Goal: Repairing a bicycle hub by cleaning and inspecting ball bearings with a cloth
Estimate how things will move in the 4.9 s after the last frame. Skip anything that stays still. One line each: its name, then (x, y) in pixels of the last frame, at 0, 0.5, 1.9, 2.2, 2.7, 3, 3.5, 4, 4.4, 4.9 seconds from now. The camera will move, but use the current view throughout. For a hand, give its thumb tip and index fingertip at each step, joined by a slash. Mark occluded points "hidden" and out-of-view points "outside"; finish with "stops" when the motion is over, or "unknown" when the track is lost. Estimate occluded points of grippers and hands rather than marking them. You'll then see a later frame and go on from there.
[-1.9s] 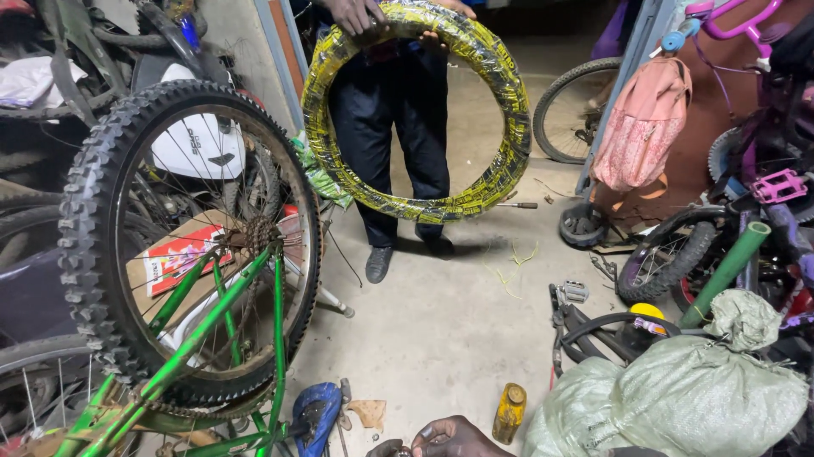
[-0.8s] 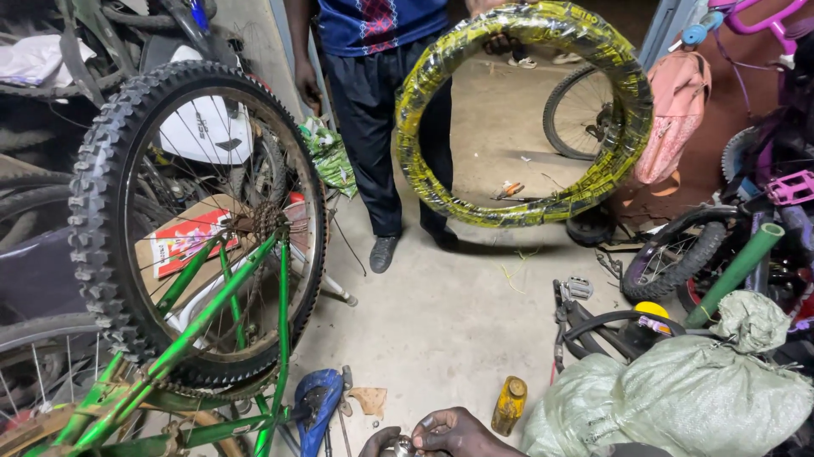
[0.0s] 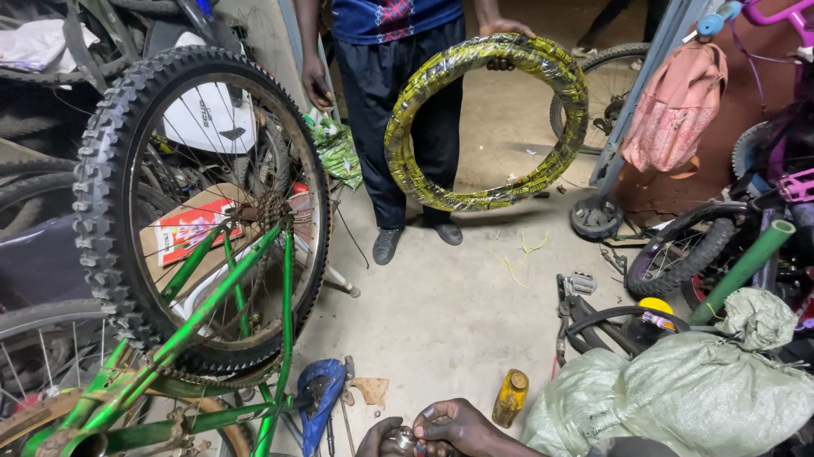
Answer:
small metal bearing cup: (401, 442) (404, 421) (404, 414) (403, 410) (400, 405) (400, 410) (406, 415) (408, 421) stops
left hand: (399, 444)/(396, 424) (411, 429)/(397, 409) (413, 432)/(404, 396) (411, 426)/(397, 395) (406, 428)/(393, 394) (404, 432)/(392, 397) (405, 435)/(396, 402) (413, 438)/(407, 406) stops
right hand: (421, 434)/(418, 431) (424, 410)/(417, 413) (424, 392)/(422, 393) (442, 389)/(426, 384) (436, 391)/(417, 384) (435, 385)/(425, 383) (426, 409)/(420, 396) stops

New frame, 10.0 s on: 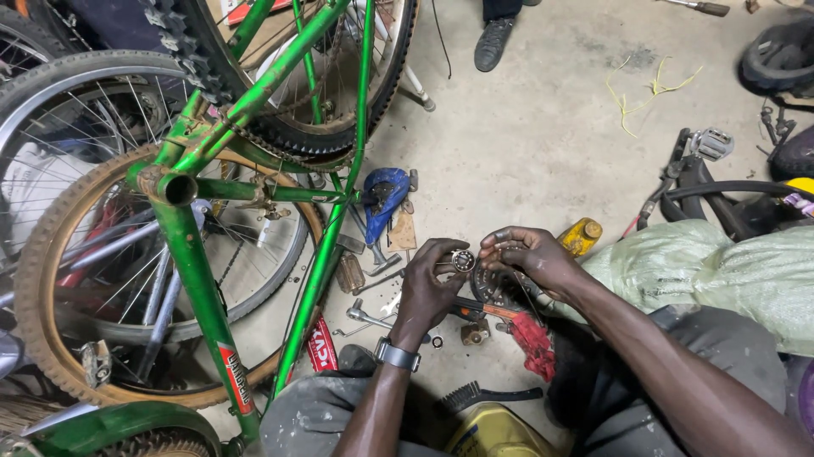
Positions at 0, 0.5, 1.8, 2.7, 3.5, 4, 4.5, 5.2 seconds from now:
small metal bearing cup: (463, 260) (460, 260) (467, 260) (473, 258) (472, 259) (472, 261) (472, 256) (447, 246)
left hand: (465, 278)/(466, 245) (463, 277)/(462, 247) (471, 275)/(469, 248) (479, 270)/(468, 247) (475, 273)/(468, 251) (480, 274)/(471, 249) (478, 273)/(465, 247) (452, 260)/(440, 236)
right hand: (499, 257)/(487, 244) (493, 247)/(488, 245) (485, 263)/(487, 252) (488, 251)/(487, 248) (487, 256)/(486, 252) (483, 261)/(484, 252) (492, 247)/(485, 249) (493, 247)/(479, 249)

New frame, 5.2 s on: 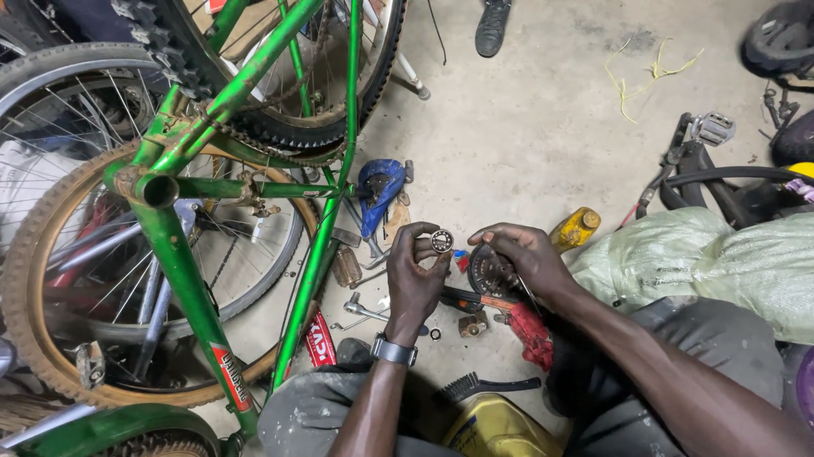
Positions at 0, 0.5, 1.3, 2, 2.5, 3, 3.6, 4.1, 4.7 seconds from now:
right hand: (488, 240)/(473, 243) (469, 262)/(459, 246) (465, 269)/(446, 245) (463, 273)/(446, 244) (462, 282)/(450, 263) (467, 279)/(447, 246) (476, 256)/(465, 236) (469, 269)/(449, 249) (469, 269)/(446, 237)

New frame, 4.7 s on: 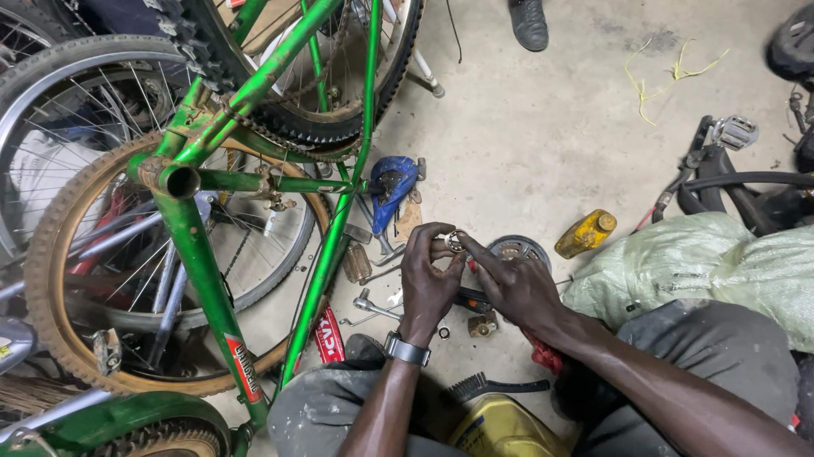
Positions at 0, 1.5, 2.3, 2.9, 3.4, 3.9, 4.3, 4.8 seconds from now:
left hand: (458, 256)/(449, 230) (468, 254)/(449, 229) (472, 251)/(447, 232) (473, 255)/(452, 230) (478, 262)/(464, 236) (477, 262)/(468, 237) (472, 257)/(458, 228) (473, 256)/(459, 225)
right hand: (479, 269)/(458, 237) (485, 248)/(472, 234) (483, 248)/(472, 234) (482, 245)/(472, 249) (479, 254)/(473, 257) (479, 255)/(475, 263) (482, 240)/(480, 256) (481, 243)/(480, 259)

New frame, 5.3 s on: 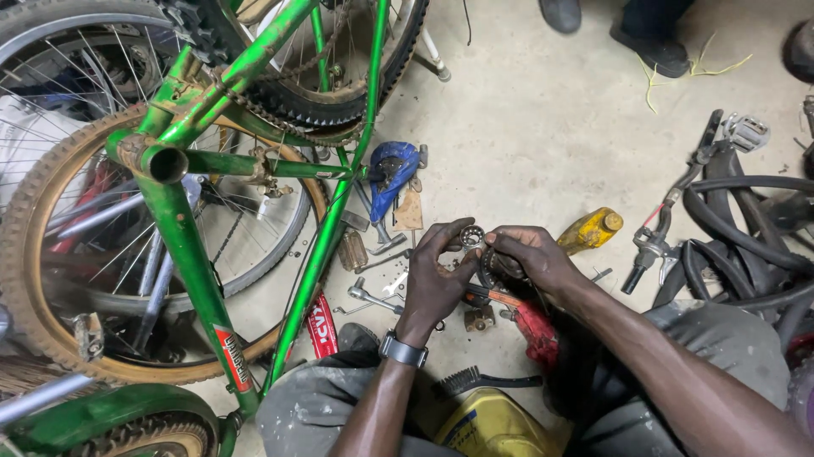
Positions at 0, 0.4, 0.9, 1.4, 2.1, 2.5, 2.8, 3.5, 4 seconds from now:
right hand: (489, 239)/(497, 260) (488, 240)/(488, 260) (489, 243)/(484, 256) (487, 244)/(478, 252) (486, 246)/(475, 241) stops

